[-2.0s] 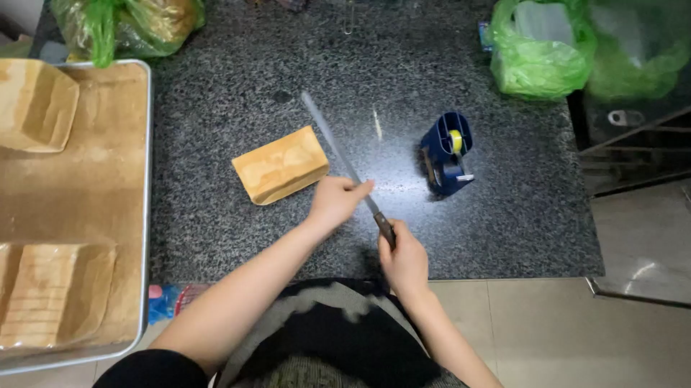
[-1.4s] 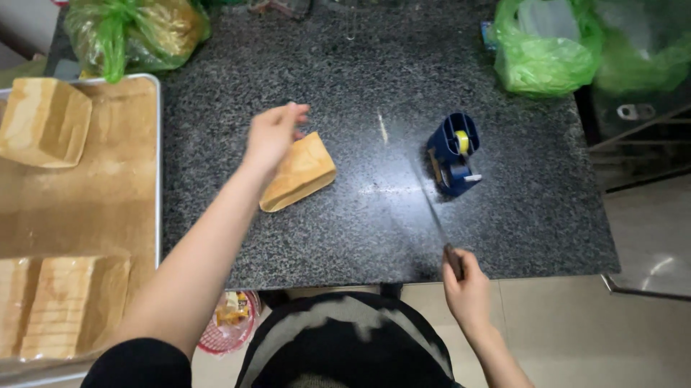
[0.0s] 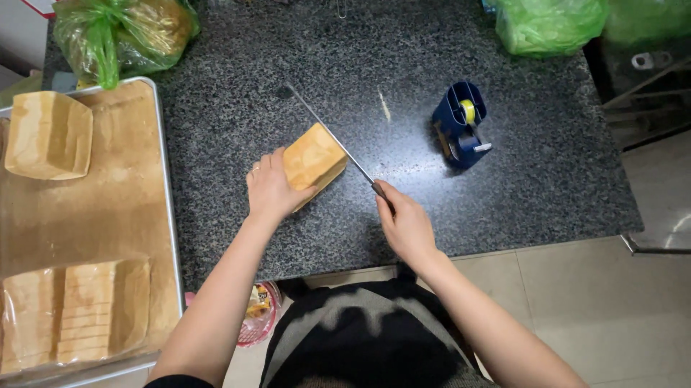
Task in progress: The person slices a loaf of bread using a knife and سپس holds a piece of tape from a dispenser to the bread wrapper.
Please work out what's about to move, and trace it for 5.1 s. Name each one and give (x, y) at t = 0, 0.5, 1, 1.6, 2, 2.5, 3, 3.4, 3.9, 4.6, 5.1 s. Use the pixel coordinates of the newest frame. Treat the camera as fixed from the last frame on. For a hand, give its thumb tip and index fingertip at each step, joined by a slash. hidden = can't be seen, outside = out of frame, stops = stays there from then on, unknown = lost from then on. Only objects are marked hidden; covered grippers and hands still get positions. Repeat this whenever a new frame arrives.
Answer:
long bread knife with dark handle: (342, 148) (341, 157) (342, 160) (351, 172) (354, 176) (340, 161) (314, 133) (334, 156) (356, 182) (323, 143) (366, 192)
left hand: (315, 194)/(283, 150) (339, 169)/(306, 125) (339, 166)/(306, 125) (338, 166)/(306, 125) stops
right hand: (379, 199)/(375, 183) (375, 201)/(373, 188) (379, 207)/(377, 193) (389, 220)/(386, 206) (394, 225)/(391, 210) (374, 207)/(371, 193) (345, 173)/(344, 163) (369, 202)/(368, 189) (391, 232)/(391, 216) (355, 186)/(355, 175) (402, 243)/(398, 225)

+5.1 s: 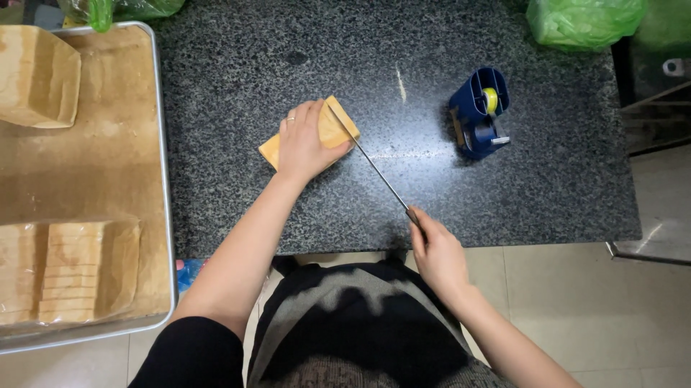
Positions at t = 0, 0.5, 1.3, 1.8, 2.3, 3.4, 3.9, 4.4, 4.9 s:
long bread knife with dark handle: (379, 174) (333, 112) (364, 152) (349, 132) (384, 159) (377, 152) (351, 120) (373, 147) (351, 117)
golden rectangular bread loaf: (309, 138) (310, 137) (310, 137) (310, 137) (324, 136) stops
left hand: (349, 149)/(322, 102) (350, 149)/(323, 102) (350, 148)/(323, 99) (350, 147)/(322, 99) (344, 163)/(323, 118) (345, 162)/(332, 129) stops
right hand: (413, 229)/(409, 211) (365, 161)/(363, 148) (396, 203)/(395, 186) (380, 180)/(379, 165) (414, 210)/(410, 193) (409, 201)/(408, 188) (385, 171)/(375, 151) (409, 200)/(398, 180) (386, 169)/(375, 150)

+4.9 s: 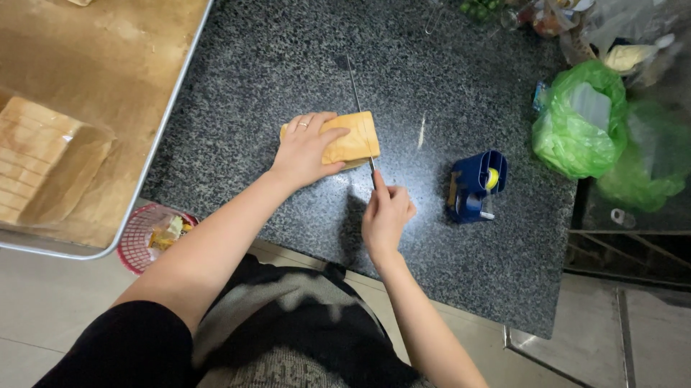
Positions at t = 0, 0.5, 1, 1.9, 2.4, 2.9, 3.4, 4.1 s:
long bread knife with dark handle: (365, 134) (375, 178) (365, 132) (364, 127) (376, 179) (367, 138) (374, 177) (371, 172)
right hand: (373, 193)/(373, 172) (383, 238)/(383, 217) (374, 190)/(374, 170) (374, 186)/(373, 165) (385, 241)/(385, 218) (378, 199)/(377, 174) (387, 238)/(385, 215) (378, 231)/(385, 212)

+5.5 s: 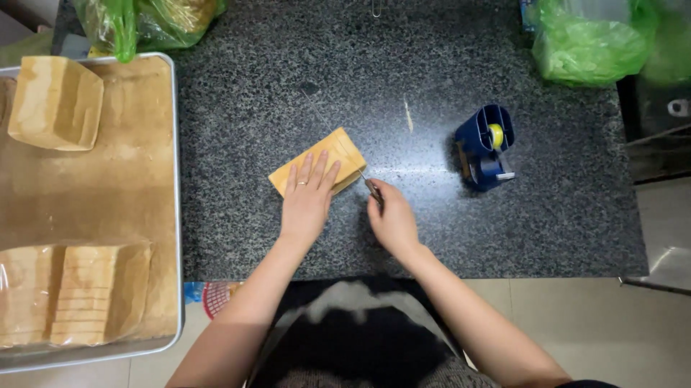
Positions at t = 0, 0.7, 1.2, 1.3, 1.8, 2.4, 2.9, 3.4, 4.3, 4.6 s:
long bread knife with dark handle: (343, 151) (348, 163) (362, 188) (367, 189) (372, 200) (360, 183) (366, 187) (363, 184) (362, 183) (374, 200)
right hand: (370, 200)/(371, 181) (379, 211)/(377, 195) (392, 240)/(389, 222) (395, 239)/(393, 221) (401, 252)/(400, 235) (382, 225)/(380, 206) (395, 235)/(393, 219) (390, 229)/(388, 214) (390, 229)/(388, 213) (403, 249)/(401, 232)

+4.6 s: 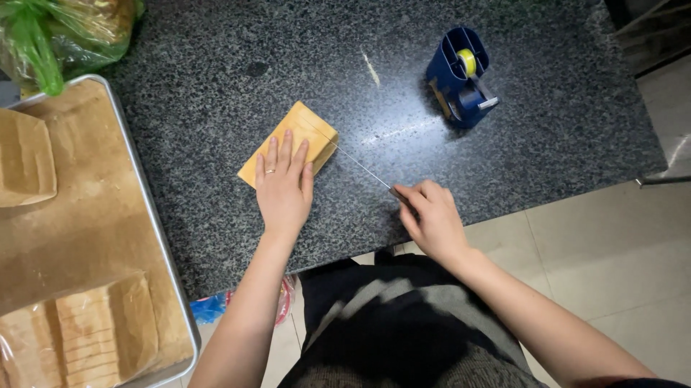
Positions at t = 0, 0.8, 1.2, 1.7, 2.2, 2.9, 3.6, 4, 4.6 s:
long bread knife with dark handle: (356, 163) (348, 157) (334, 145) (340, 151) (333, 144) (359, 166) (335, 143) (356, 162) (329, 140)
right hand: (401, 207)/(394, 189) (393, 202)/(386, 185) (379, 189)/(372, 173) (384, 195)/(377, 178) (376, 186)/(370, 171) (404, 211)/(397, 194) (378, 188)/(371, 171) (400, 207)/(393, 189) (373, 183)/(366, 167)

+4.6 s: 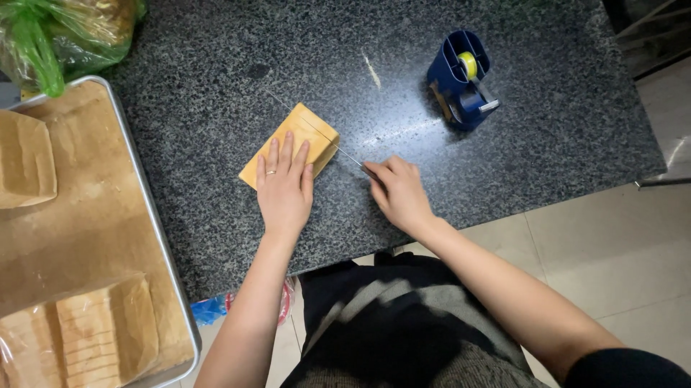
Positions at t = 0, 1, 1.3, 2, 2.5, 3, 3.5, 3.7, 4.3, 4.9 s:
long bread knife with dark handle: (328, 140) (323, 134) (357, 163) (317, 108) (381, 139) (355, 158) (304, 117) (345, 156) (309, 134) (356, 173)
left hand: (311, 166)/(308, 141) (311, 166)/(309, 141) (312, 167)/(310, 142) (311, 166)/(308, 143) (309, 167)/(303, 148) (306, 174)/(285, 149) (307, 174)/(284, 149) (305, 175)/(284, 150) (304, 177)/(293, 146) (305, 178)/(295, 150)
right hand: (371, 183)/(365, 166) (366, 177)/(359, 161) (401, 207)/(393, 189) (369, 168)/(362, 149) (414, 188)/(414, 169) (398, 205)/(395, 189) (348, 163)/(344, 149) (385, 202)/(379, 182) (355, 180)/(344, 159) (394, 218)/(383, 197)

